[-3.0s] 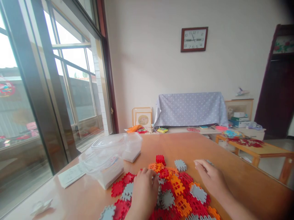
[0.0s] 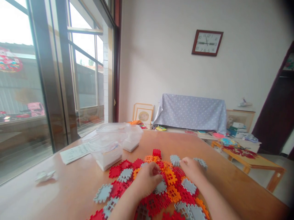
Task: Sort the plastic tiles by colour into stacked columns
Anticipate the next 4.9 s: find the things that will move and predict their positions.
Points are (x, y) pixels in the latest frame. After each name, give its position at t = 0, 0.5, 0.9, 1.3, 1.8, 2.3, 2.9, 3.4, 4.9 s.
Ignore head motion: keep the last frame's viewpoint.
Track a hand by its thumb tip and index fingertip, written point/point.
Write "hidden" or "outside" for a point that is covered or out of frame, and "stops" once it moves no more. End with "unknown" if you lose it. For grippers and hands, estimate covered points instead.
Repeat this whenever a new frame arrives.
grey plastic tile: (161, 187) (162, 183) (163, 169) (160, 163) (159, 160) (177, 150) (175, 158) stops
left hand: (163, 177)/(161, 174) (160, 193)/(162, 189) (160, 174)/(160, 174) (157, 163)/(154, 165) (156, 164)/(153, 164) (154, 159)/(151, 161) (152, 158)/(150, 161) (150, 156)/(148, 159) (155, 167)/(153, 164)
right hand: (181, 161)/(182, 164) (182, 165)/(183, 170) (181, 160)/(178, 160) (171, 162)/(167, 160) (162, 168)/(165, 161) (178, 154)/(182, 153) (177, 160)/(181, 158) (179, 159)/(181, 159) (165, 171)/(163, 169)

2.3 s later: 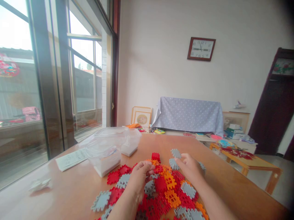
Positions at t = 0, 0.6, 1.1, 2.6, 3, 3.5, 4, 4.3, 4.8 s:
grey plastic tile: (176, 154) (174, 162) stops
red plastic tile: hidden hidden hidden (157, 169) (158, 170) (162, 154) (155, 154) (154, 155) hidden
left hand: (152, 164)/(150, 166) (151, 163)/(149, 165) (148, 161)/(146, 164) (154, 171)/(152, 168) (157, 171)/(152, 170) (142, 159)/(139, 161) stops
right hand: (177, 158)/(181, 156) (176, 164)/(180, 162) (178, 163)/(180, 162) (164, 175)/(162, 174) (159, 177)/(158, 162) (163, 158)/(161, 150) (156, 158)/(156, 155) (154, 155)/(155, 150) (150, 154)/(153, 152)

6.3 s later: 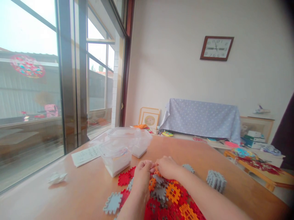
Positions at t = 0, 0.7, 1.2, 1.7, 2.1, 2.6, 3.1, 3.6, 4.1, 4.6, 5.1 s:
orange window tile: hidden (158, 172) (158, 171) (158, 170) (164, 172) (171, 174) (170, 172) (170, 172) (171, 172) (183, 189) (183, 185)
left hand: (154, 161)/(151, 164) (155, 164)/(153, 165) (154, 165)/(153, 165) (154, 165)/(153, 166) (153, 164)/(152, 165) (157, 172)/(157, 170) (158, 175)/(160, 174) (160, 181)/(163, 179) (159, 181)/(163, 179) (158, 178)/(162, 177) (162, 181)/(166, 180)
right hand: (159, 168)/(157, 170) (170, 173)/(164, 176) (163, 171)/(157, 166) (164, 173)/(159, 166) (166, 174)/(162, 171) (179, 178)/(180, 178) (172, 175)/(178, 177) (172, 177)/(176, 175) (175, 171)/(176, 171) (178, 177)/(180, 184) (189, 186)/(185, 182)

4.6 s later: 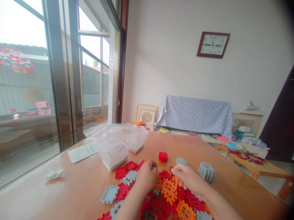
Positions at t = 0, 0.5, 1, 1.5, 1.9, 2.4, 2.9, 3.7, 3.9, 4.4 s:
orange window tile: (176, 179) (178, 176) (179, 168) (174, 173) (175, 175) (182, 170) (181, 172) (191, 164) (192, 164) (193, 163)
left hand: (153, 170)/(157, 170) (157, 173)/(160, 172) (173, 172)/(170, 173) (173, 171)/(170, 174) (173, 169)/(167, 169) (164, 168)/(162, 166) (161, 173)/(164, 172) (154, 155)/(153, 154) (142, 148)/(140, 148) (135, 169)/(134, 167)
right hand: (172, 169)/(174, 175) (182, 176)/(178, 173) (184, 172)/(184, 173) (177, 187)/(174, 167) (177, 187)/(173, 168) (181, 177)/(181, 165) (182, 179)/(180, 164) (190, 168)/(188, 161) (191, 169)/(189, 162) (192, 168)/(190, 161)

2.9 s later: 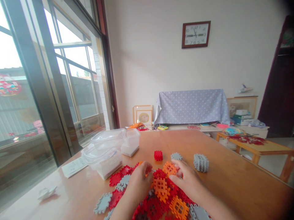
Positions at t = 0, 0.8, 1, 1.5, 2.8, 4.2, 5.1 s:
orange window tile: (170, 169) (178, 160) (179, 160) (180, 158) hidden (227, 215) (227, 215)
pile of mixed plastic tiles: (155, 196) (155, 196) (155, 196) (155, 196) (149, 198) (148, 205) (146, 202)
left hand: (151, 174)/(153, 172) (139, 158)/(139, 157) (125, 154)/(125, 153) (115, 177)/(116, 174) outside/(130, 197) outside outside
right hand: (173, 176)/(171, 161) (178, 164)/(177, 157) (180, 165)/(179, 158) (181, 163)/(180, 156) unknown

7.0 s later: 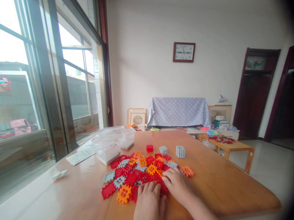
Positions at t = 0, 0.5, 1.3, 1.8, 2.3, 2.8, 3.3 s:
orange window tile: (161, 174) (165, 175) (158, 186) (155, 181) (186, 167) stops
left hand: (162, 197)/(163, 189) (161, 196)/(162, 185) (155, 186)/(154, 182) (152, 186)/(150, 182) (157, 190)/(154, 183) (158, 189)/(154, 182) (156, 188)/(155, 185)
right hand: (166, 177)/(164, 179) (171, 173)/(168, 176) (163, 181)/(161, 177) (159, 193)/(158, 176) (187, 171)/(188, 168) (189, 172)/(189, 171) (190, 172)/(188, 169)

